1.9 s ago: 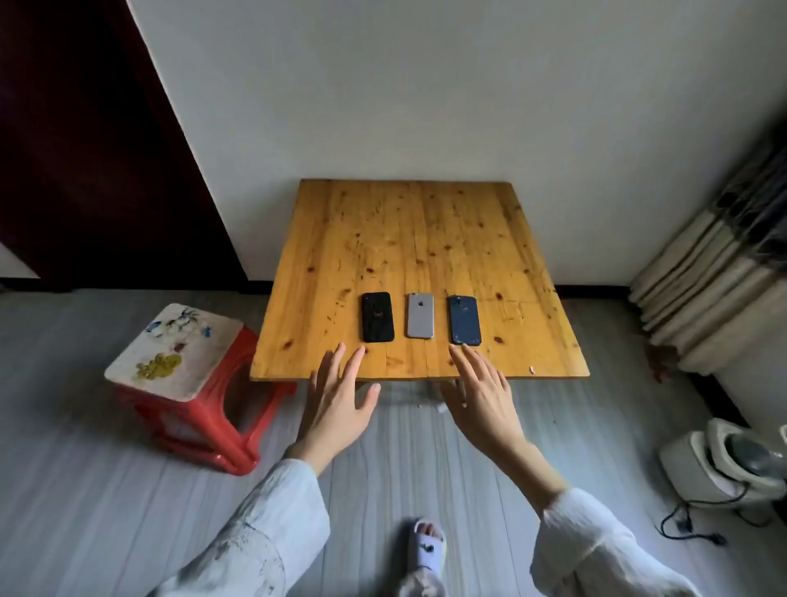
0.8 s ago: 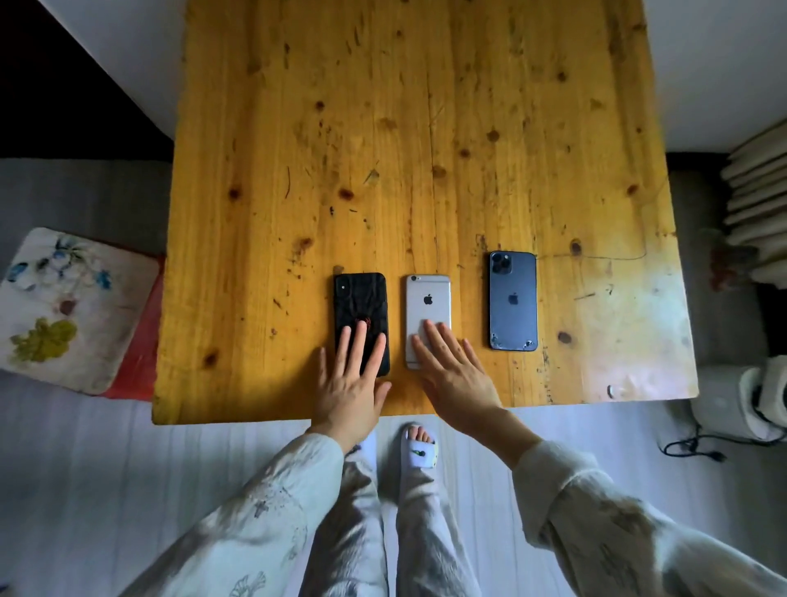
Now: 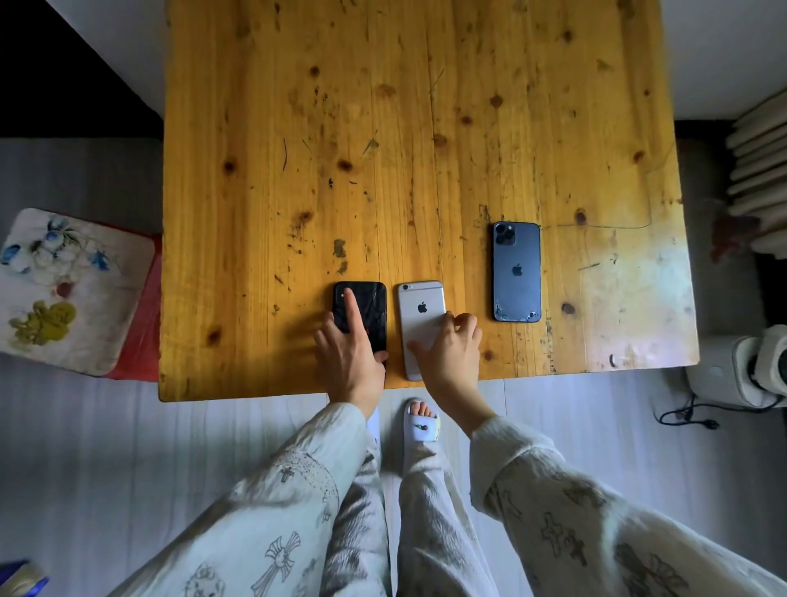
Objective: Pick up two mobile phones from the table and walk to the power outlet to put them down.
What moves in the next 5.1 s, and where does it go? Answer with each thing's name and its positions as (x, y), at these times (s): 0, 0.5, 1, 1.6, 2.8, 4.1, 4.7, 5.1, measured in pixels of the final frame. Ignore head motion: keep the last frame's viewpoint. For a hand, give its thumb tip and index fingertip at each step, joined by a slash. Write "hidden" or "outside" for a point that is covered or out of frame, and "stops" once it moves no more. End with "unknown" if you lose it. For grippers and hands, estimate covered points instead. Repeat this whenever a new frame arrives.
black phone with spider case: (360, 331) (369, 338) (370, 341) (414, 375) hidden hidden hidden outside
silver iPhone: (423, 330) (420, 332) (419, 334) (497, 403) hidden hidden hidden outside
left hand: (381, 350)/(341, 290) (372, 339)/(336, 304) (360, 341)/(337, 303) (400, 373)/(397, 331) unknown
right hand: (413, 340)/(447, 318) (416, 341)/(442, 320) (436, 332)/(443, 320) (514, 408)/(510, 404) unknown

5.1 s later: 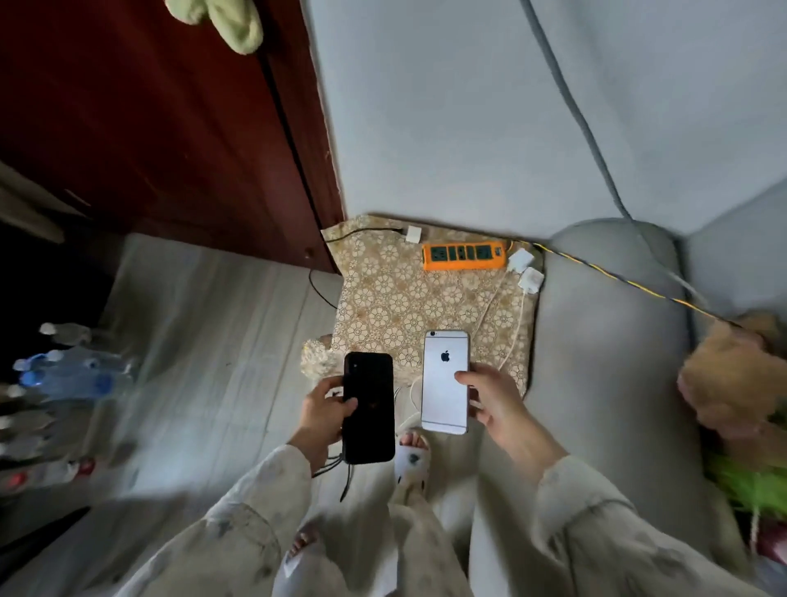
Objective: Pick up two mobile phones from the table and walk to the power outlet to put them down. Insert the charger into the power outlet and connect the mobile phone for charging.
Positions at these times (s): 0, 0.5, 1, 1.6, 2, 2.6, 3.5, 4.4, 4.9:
black phone with spider case: (369, 407) (389, 330) stops
silver iPhone: (445, 382) (434, 331) (425, 326) stops
small white charger plug: (413, 234) (413, 234) (413, 234) (409, 235) (433, 226) (446, 247) stops
black multi-head charging cable: (315, 283) (315, 283) (315, 283) (315, 283) (330, 266) (340, 281) (341, 284) (353, 314) (330, 311)
left hand: (355, 401)/(353, 379) (380, 329)/(376, 314) (387, 315)/(376, 295) (395, 328)/(375, 278) (395, 326)/(375, 278) (395, 326)/(375, 277) (395, 326)/(374, 277) (329, 325)/(317, 299) (296, 319)/(304, 321)
right hand: (455, 380)/(453, 366) (441, 330)/(436, 321) (439, 313)/(439, 326) (409, 239)/(408, 218) (425, 230)/(426, 224) (445, 255)/(440, 239) (444, 262)/(448, 238) (349, 274)/(346, 280) (386, 281)/(381, 253)

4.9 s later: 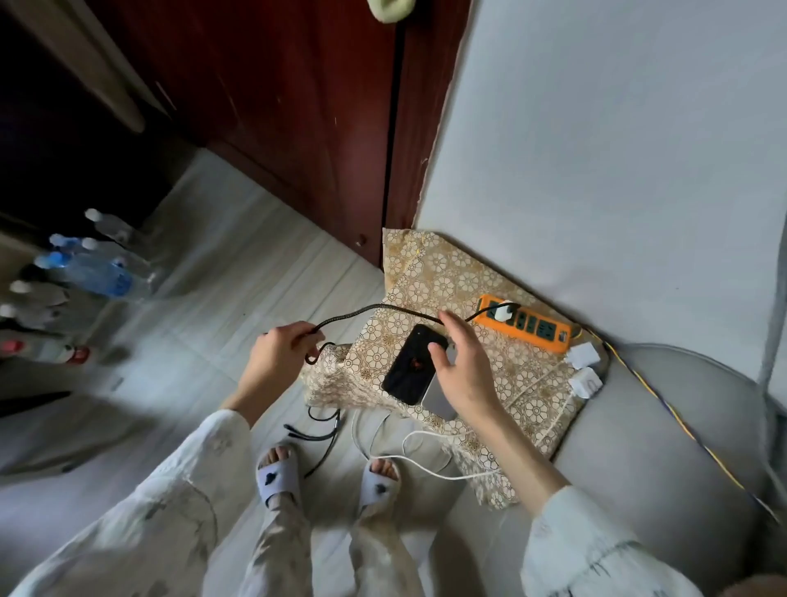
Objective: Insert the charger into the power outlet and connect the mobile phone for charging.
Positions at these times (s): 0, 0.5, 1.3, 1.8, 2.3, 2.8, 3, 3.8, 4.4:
black multi-head charging cable: (357, 313) (350, 292) (289, 183) (250, 2) (247, 115) (229, 243) (250, 268) (203, 265) (162, 283)
left hand: (316, 337)/(323, 342) (357, 267)/(360, 285) (198, 298)/(221, 327) unknown
right hand: (430, 342)/(438, 305) (322, 377)/(328, 342) (392, 155)/(337, 172) (279, 245)/(256, 258) unknown

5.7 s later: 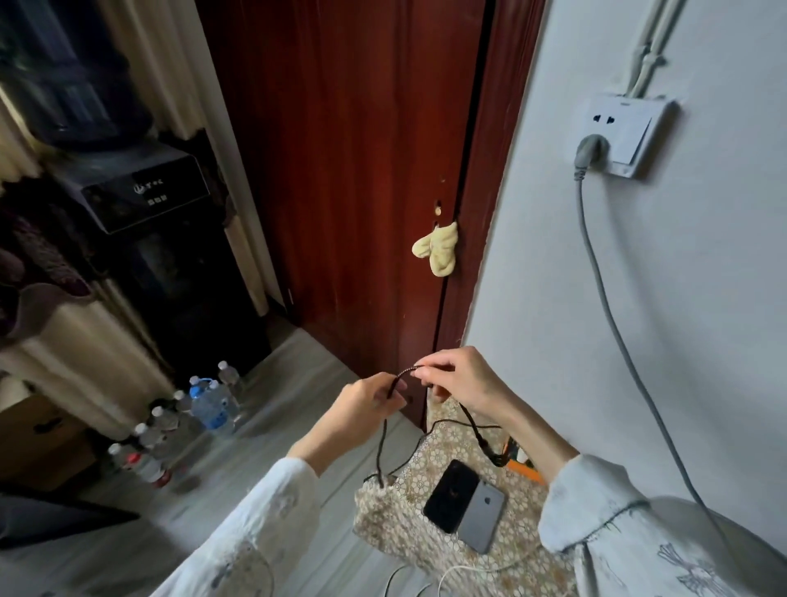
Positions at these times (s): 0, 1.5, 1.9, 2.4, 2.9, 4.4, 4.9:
black multi-head charging cable: (396, 382) (388, 395) (408, 444) (389, 445) (402, 448) (408, 447) (411, 452)
left hand: (401, 397)/(407, 394) (386, 398)/(394, 407) (365, 354)/(373, 348) (377, 349)/(383, 345) (366, 365)/(374, 360) (390, 510)/(397, 508) (407, 495)/(411, 501)
right hand: (416, 371)/(408, 369) (451, 348)/(446, 342) (401, 367)/(395, 368) (403, 379)/(393, 382) (406, 362)/(403, 358) (454, 523)/(431, 478) (444, 508)/(430, 466)

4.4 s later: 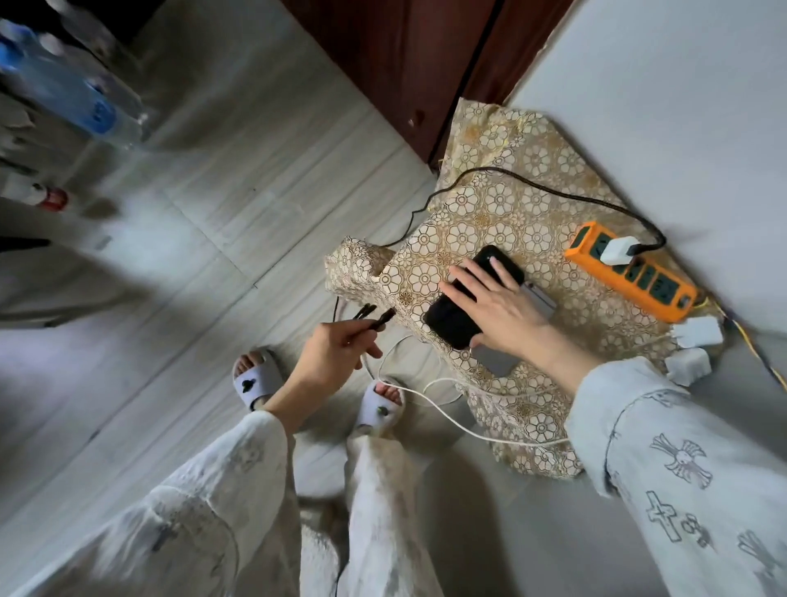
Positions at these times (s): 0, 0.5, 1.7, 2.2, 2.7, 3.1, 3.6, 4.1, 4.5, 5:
black phone with spider case: (473, 297) (474, 280) (463, 285) (450, 296) (449, 274) (441, 272) stops
black multi-head charging cable: (412, 222) (414, 225) (403, 230) (393, 225) (395, 223) (405, 222) (468, 174) stops
large white charger plug: (697, 332) (697, 332) (697, 332) (697, 332) (697, 332) (697, 332) (697, 332) (705, 333) (721, 325) (688, 281)
white charging cable: (480, 390) (480, 390) (480, 390) (480, 390) (480, 390) (480, 390) (480, 390) (535, 384) (562, 395) (583, 382)
left hand: (370, 331)/(383, 325) (401, 301)/(407, 307) (396, 300)/(389, 322) (377, 299)/(382, 313) (389, 325)/(399, 301) (381, 317)/(401, 303) (413, 311)/(429, 285) (510, 352)/(524, 280) (505, 353)/(525, 280) (503, 353)/(524, 279)
right hand: (468, 338)/(444, 274) (457, 318)/(445, 254) (438, 324)/(448, 260) (420, 337)/(436, 267) (439, 310)/(419, 254) (444, 297)/(398, 263) (489, 321)/(511, 279) (660, 328)/(659, 338) (706, 322)/(701, 330) (674, 282)/(674, 274)

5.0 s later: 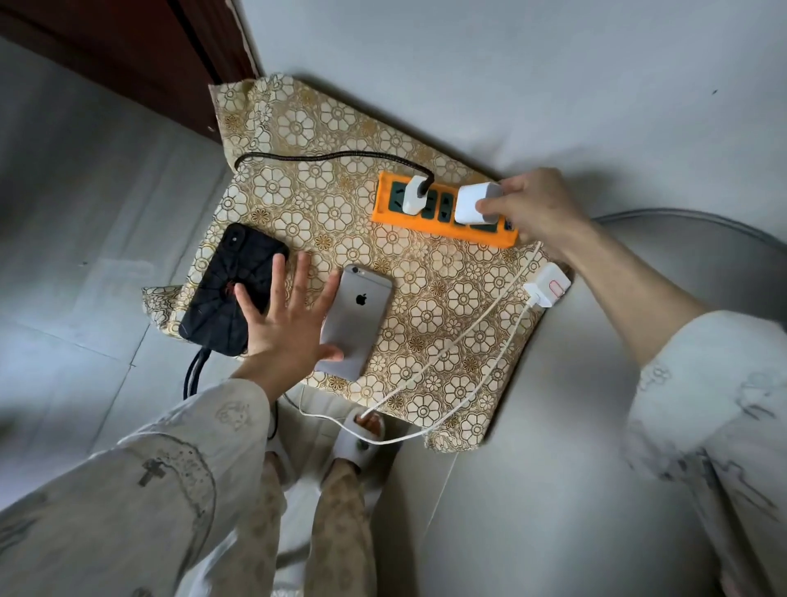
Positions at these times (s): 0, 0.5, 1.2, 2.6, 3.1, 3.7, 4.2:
large white charger plug: (477, 203) (461, 193) (450, 196) (476, 246) stops
white charging cable: (449, 345) (456, 335) (463, 341) (415, 399) (231, 380) (367, 558) outside
left hand: (351, 351)/(332, 264) (350, 349)/(330, 263) (349, 349)/(329, 263) (312, 451)/(326, 391) (235, 461)/(263, 469) unknown
right hand: (478, 207)/(482, 196) (465, 201)/(468, 191) (453, 200)/(471, 200) (409, 410)/(393, 423) (424, 487)/(386, 454) unknown

